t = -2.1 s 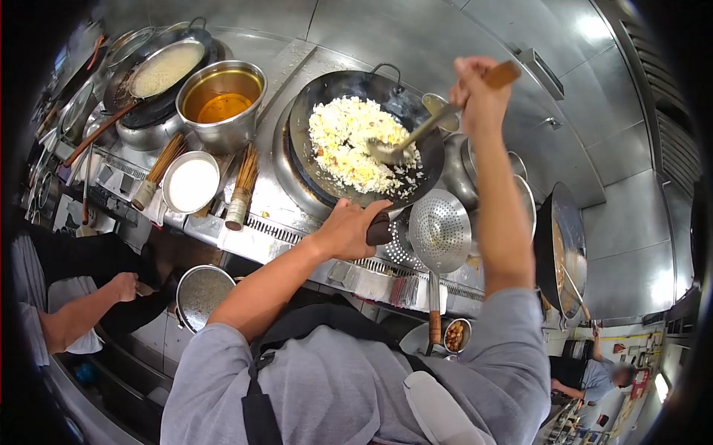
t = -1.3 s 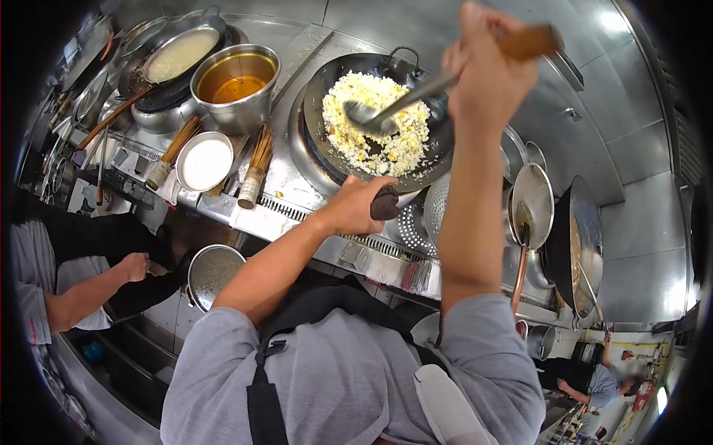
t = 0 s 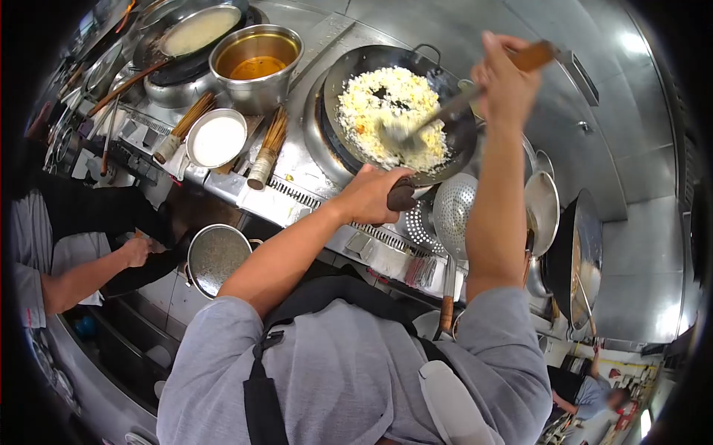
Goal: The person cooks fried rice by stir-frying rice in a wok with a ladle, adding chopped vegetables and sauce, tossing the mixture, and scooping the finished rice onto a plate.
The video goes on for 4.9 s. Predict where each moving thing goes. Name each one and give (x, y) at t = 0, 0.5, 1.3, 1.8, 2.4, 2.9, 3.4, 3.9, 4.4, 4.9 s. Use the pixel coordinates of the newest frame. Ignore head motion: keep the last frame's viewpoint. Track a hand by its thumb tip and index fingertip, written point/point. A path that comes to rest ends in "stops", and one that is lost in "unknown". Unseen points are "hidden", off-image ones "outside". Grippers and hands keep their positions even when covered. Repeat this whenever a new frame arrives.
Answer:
metal ladle with wooden handle: (451, 107) (472, 111) (449, 90) (496, 118) (471, 107) (472, 75) (473, 122) (479, 106) (468, 80) (437, 75)
right hand: (486, 34)/(492, 37) (494, 45)/(498, 49) (476, 15)/(482, 21) (538, 33)/(545, 39) (488, 39)/(496, 41) outside/(522, 8) (502, 35)/(507, 44) (496, 44)/(505, 48) (516, 3)/(523, 13) (466, 34)/(470, 38)

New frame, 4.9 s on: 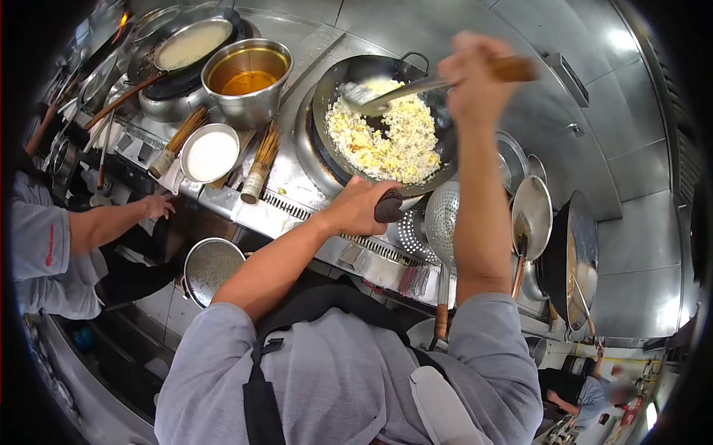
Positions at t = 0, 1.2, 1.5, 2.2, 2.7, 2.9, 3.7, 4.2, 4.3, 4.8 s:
metal ladle with wooden handle: (419, 87) (436, 92) (443, 68) (435, 99) (438, 87) (459, 74) (438, 96) (446, 98) (456, 96) (466, 139)
right hand: (446, 44)/(450, 48) (491, 59)/(497, 63) (491, 23)/(492, 29) (467, 43)/(473, 49) (492, 44)/(497, 52) (499, 5)/(507, 17) (475, 44)/(480, 52) (486, 46)/(491, 55) (502, 10)/(510, 22) (504, 61)/(505, 68)

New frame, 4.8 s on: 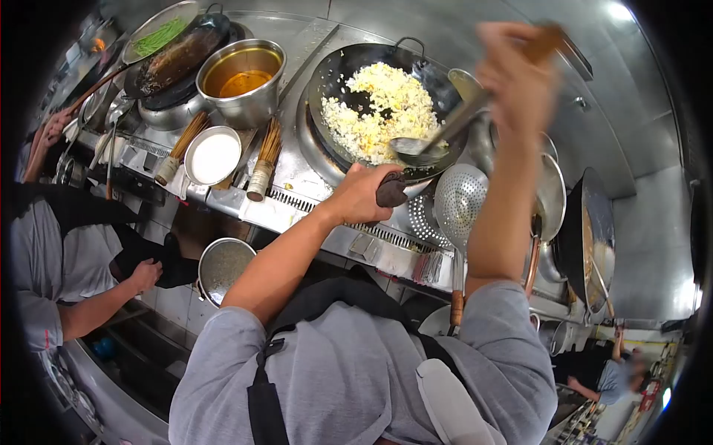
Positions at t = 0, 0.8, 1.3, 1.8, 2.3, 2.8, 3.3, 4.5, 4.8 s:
metal ladle with wooden handle: (460, 115) (443, 66) (436, 88) (399, 72) (431, 75) (427, 78) (472, 59) (419, 76) (481, 61)
right hand: (489, 28)/(493, 37) (488, 23)/(492, 33) (430, 11)/(441, 14) (423, 2)/(428, 10) (476, 31)/(482, 40) outside/(493, 2) (522, 8)/(527, 17) (435, 9)/(442, 23) (532, 18)/(538, 25)

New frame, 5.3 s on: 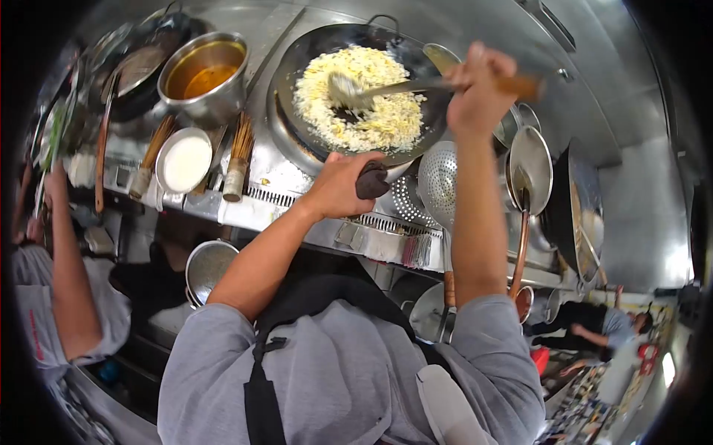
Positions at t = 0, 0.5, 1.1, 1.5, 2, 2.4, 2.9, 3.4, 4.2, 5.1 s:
black wok: (361, 96) (409, 101) (409, 107) (404, 105) (393, 101) (369, 100) (354, 90) (356, 89) (364, 97) (357, 92)
metal ladle with wooden handle: (414, 86) (387, 165) (387, 165) (387, 165) (387, 165) (404, 102) (418, 84) (449, 39) (447, 100) (413, 53)
dark brown cloth: (371, 181) (386, 180) (373, 206) (373, 208) (376, 202) (366, 183) stops
left hand: (370, 200)/(382, 157) (386, 204)/(397, 161) (377, 229)/(382, 185) (374, 228)/(383, 187) (376, 219)/(386, 178) (366, 201)/(377, 159) stops
right hand: (473, 53)/(480, 57) (377, 289)/(377, 292) (372, 257)/(369, 262) (375, 257)/(371, 260) (363, 277)/(367, 270) (444, 107)/(445, 113) (513, 9)/(501, 26) outside outside outside

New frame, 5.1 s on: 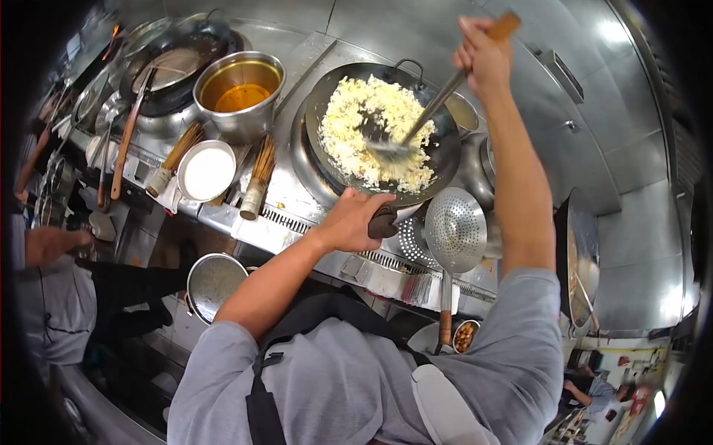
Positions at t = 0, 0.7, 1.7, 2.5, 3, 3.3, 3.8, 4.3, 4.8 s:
black wok: (382, 135) (386, 140) (387, 148) (389, 153) (380, 171) (382, 156) (375, 167) (386, 136) (386, 138)
metal ladle with wooden handle: (436, 105) (410, 96) (415, 116) (419, 117) (472, 102) (442, 105) (465, 91) (435, 125) (431, 114)
dark brown cloth: (382, 221) (350, 231) (358, 227) (340, 238) (324, 272) (333, 249) (331, 270) (357, 209) (359, 209)
left hand: (376, 241)/(393, 199) (347, 202)/(361, 220) (362, 207)/(363, 211) (342, 221)/(343, 220) (332, 248)/(338, 242) (335, 232)/(338, 229) (335, 243)/(340, 240) (360, 190)/(361, 192) (362, 186)/(363, 187)
right hand: (462, 23)/(467, 28) (476, 17)/(477, 26) (495, 54)/(493, 61) (477, 47)/(480, 58) (553, 37)/(557, 49) (498, 48)/(505, 58) (543, 16)/(554, 30) (469, 77)/(478, 76) (481, 55)/(488, 59)

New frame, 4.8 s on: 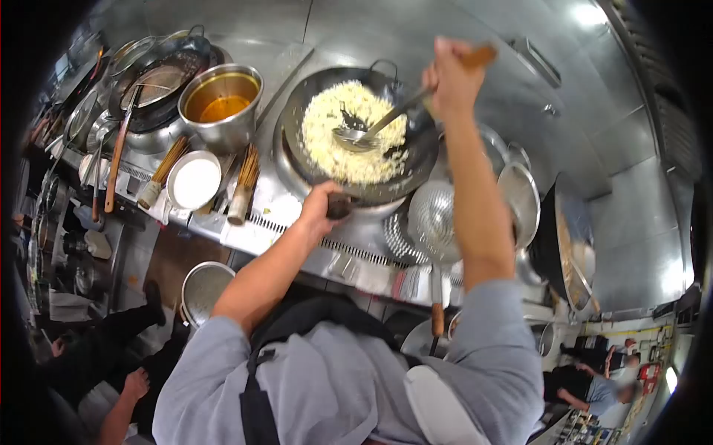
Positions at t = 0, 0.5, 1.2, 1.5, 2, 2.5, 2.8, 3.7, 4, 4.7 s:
black wok: (360, 136) (356, 137) (361, 134) (352, 169) (369, 155) (362, 147) (359, 144) (358, 133) (359, 133) (363, 139)
metal ladle with wooden handle: (401, 108) (390, 130) (415, 109) (468, 119) (448, 116) (407, 109) (404, 115) (418, 105) (395, 99) (405, 113)
dark brown cloth: (339, 206) (338, 206) (339, 206) (306, 279) (330, 232) (334, 222) (338, 218) (340, 207) stops
left hand: (340, 183)/(341, 185) (339, 186)/(342, 188) (342, 186)/(343, 189) (313, 245)/(309, 247) (332, 209)/(333, 211) (331, 206)/(334, 208) (336, 206)/(337, 207) (341, 189)/(343, 191) stops
right hand: (437, 43)/(444, 46) (415, 62)/(425, 65) (472, 26)/(477, 31) (534, 51)/(539, 60) (491, 37)/(490, 46) (431, 39)/(438, 48) (446, 23)/(458, 32) (464, 44)/(471, 48) (416, 37)/(426, 42) (452, 43)/(457, 42)

